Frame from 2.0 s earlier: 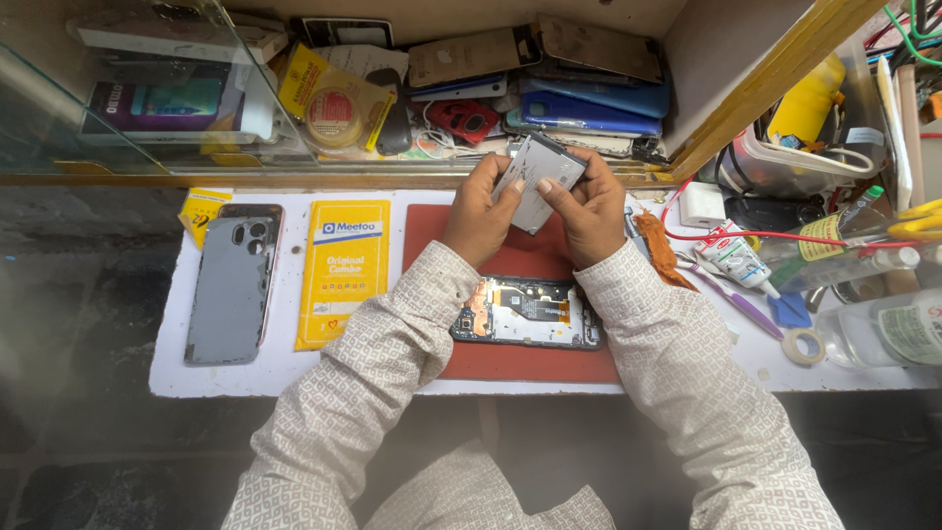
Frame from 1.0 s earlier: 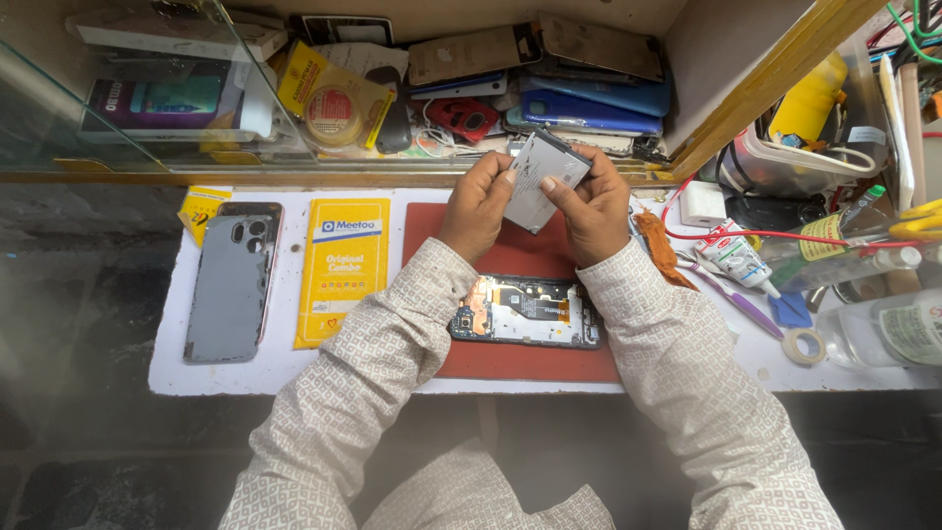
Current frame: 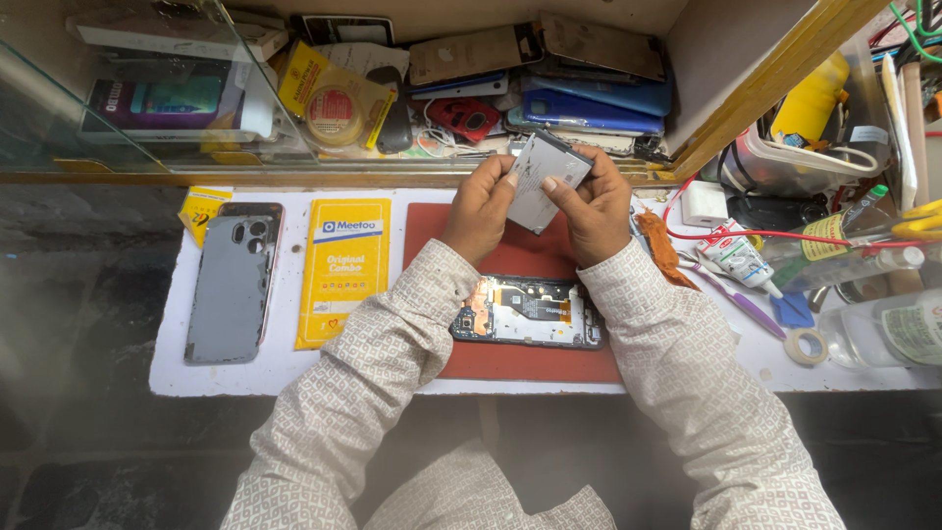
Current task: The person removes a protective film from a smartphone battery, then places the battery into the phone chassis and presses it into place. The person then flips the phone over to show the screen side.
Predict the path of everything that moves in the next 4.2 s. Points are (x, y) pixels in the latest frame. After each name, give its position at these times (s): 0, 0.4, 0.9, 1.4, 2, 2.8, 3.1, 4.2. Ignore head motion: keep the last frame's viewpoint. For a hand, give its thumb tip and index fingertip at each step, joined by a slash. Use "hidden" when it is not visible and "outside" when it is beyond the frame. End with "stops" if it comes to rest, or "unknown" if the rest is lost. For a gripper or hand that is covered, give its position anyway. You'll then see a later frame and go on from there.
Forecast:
right hand: (550, 184)/(562, 152) (542, 188)/(552, 157) (544, 187)/(556, 156) (547, 185)/(556, 156) (545, 190)/(553, 157) stops

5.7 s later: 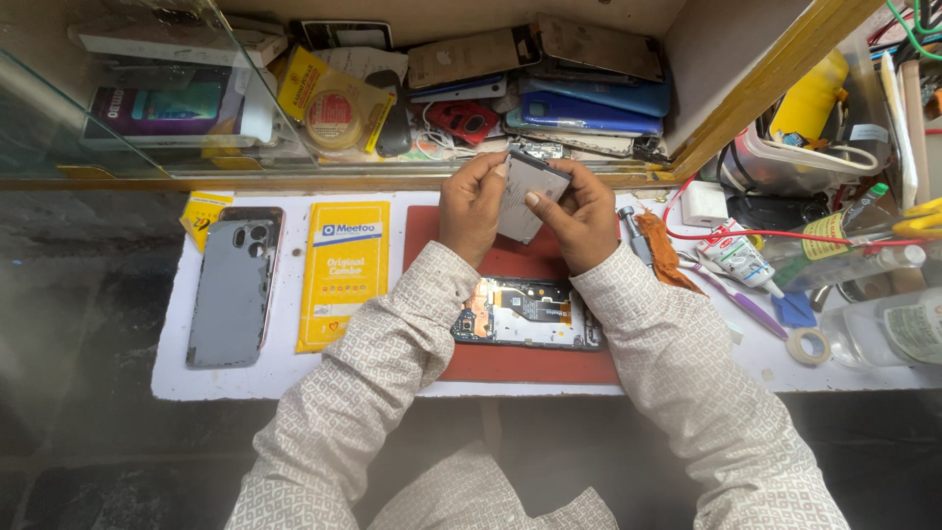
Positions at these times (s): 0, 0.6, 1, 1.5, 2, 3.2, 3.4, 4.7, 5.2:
silver phone battery: (530, 194) (552, 167) (546, 182) (549, 197) (548, 203) stops
left hand: (503, 168)/(516, 158) (503, 162)/(516, 162) (518, 174)/(520, 164) (525, 180)/(531, 160) (525, 183)/(534, 165) (529, 191)/(540, 171) stops
right hand: (530, 199)/(538, 168) (567, 174)/(588, 150) (551, 185)/(591, 132) (556, 188)/(556, 170) (559, 192)/(549, 173) (549, 196)/(552, 185) (554, 194)/(550, 183) (549, 190)/(548, 185) (556, 189)/(553, 183)

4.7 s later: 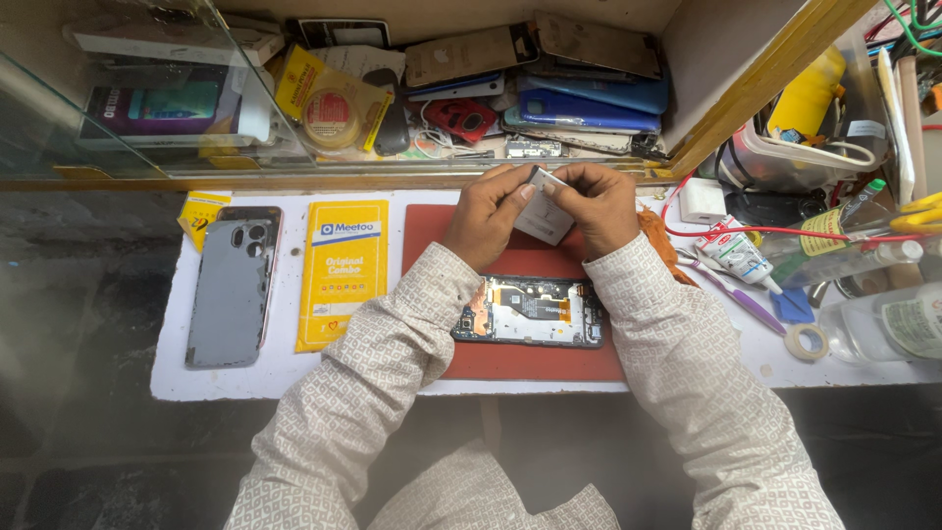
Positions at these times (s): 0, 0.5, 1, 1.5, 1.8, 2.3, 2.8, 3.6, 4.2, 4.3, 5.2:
left hand: (529, 188)/(542, 168) (533, 186)/(545, 167) (535, 189)/(544, 174) (527, 187)/(529, 181) (530, 188)/(527, 185) (522, 185)/(527, 180) (524, 190)/(526, 191) (521, 190)/(524, 189) (518, 191)/(523, 190) (520, 192)/(521, 193) (526, 191)/(531, 187)
right hand: (549, 187)/(548, 181) (556, 185)/(553, 179) (556, 187)/(553, 181) (549, 192)/(543, 178) (547, 192)/(542, 177) (550, 197)/(543, 179) (550, 205)/(538, 186) stops

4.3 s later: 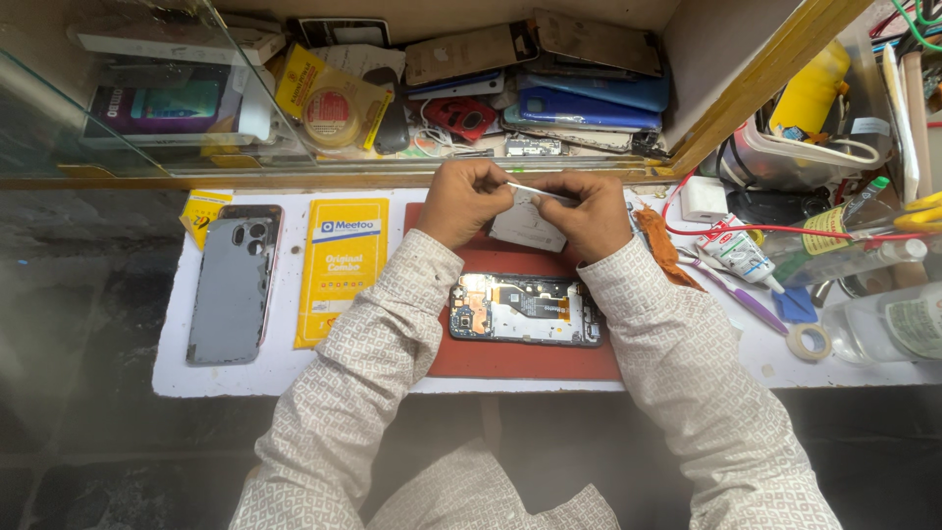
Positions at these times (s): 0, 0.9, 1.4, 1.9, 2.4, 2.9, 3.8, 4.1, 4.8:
silver phone battery: (530, 216) (535, 216) (535, 217) (533, 217) (538, 219) (537, 219) (530, 215) (532, 213) (538, 174)
left hand: (513, 191)/(514, 192) (519, 189)/(524, 185) (520, 191)/(526, 186) (517, 190)/(523, 185) (521, 194)/(527, 190) (521, 194)/(527, 192) (513, 186)/(520, 185) (513, 184)/(518, 184) (526, 187)/(511, 160)
right hand: (540, 204)/(529, 184) (538, 204)/(533, 191) (540, 205)/(535, 189) (542, 205)/(535, 190) (537, 205)/(537, 196) (542, 208)/(536, 196) (530, 211)/(530, 192) (531, 209)/(534, 191) (561, 176)/(560, 166)

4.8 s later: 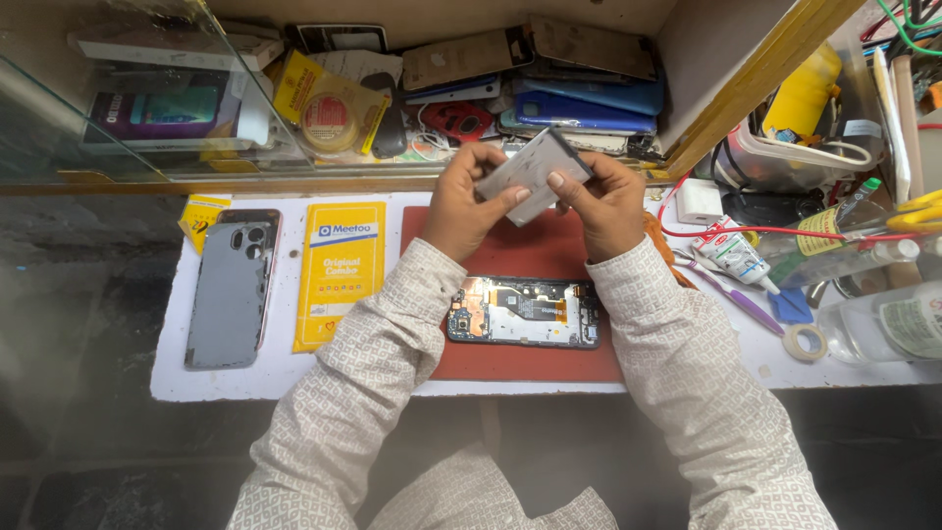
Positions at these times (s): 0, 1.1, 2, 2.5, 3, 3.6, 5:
silver phone battery: (533, 177) (665, 231) (647, 273) (523, 288) (517, 292) (515, 297) (519, 305)
left hand: (521, 189)/(506, 163) (454, 280)/(445, 234) (466, 312)/(460, 235) (465, 335)/(452, 264) (471, 343)/(468, 275) (469, 349)/(472, 289) (486, 353)/(486, 316)
right hand: (556, 178)/(555, 168) (690, 219)/(629, 206) (666, 272)/(629, 249) (521, 332)/(512, 272) (515, 341)/(507, 283) (544, 333)/(546, 297) (556, 333)/(553, 311)

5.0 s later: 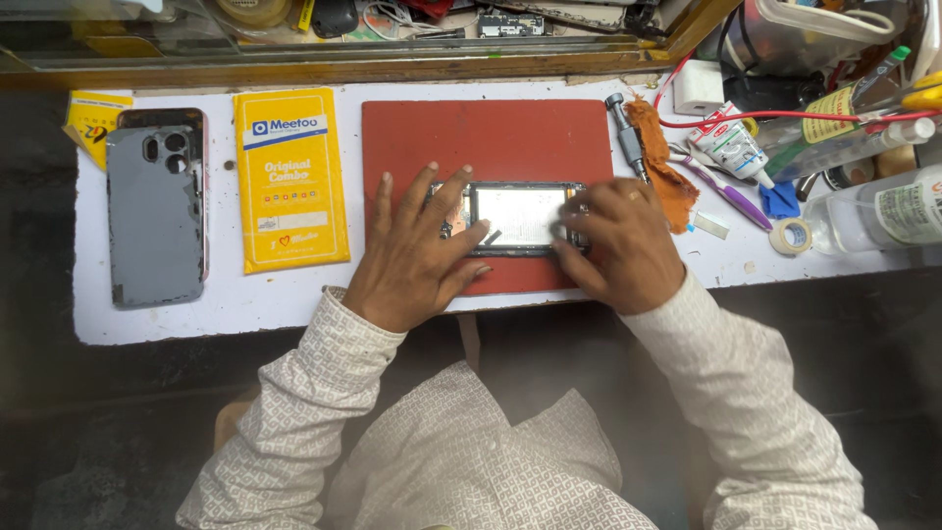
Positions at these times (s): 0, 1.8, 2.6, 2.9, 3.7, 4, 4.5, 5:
silver phone battery: (520, 218) (519, 148) (515, 111) stops
open smartphone chassis: (508, 219) (512, 121) (512, 91) stops
left hand: (484, 274)/(481, 232) (782, 483)/outside (528, 61)/(517, 45) (526, 53)/(515, 39) stops
right hand: (561, 246)/(559, 222) (545, 136)/(542, 119) (560, 79)/(566, 46) (562, 45)/(569, 23) (553, 44)/(565, 23) stops

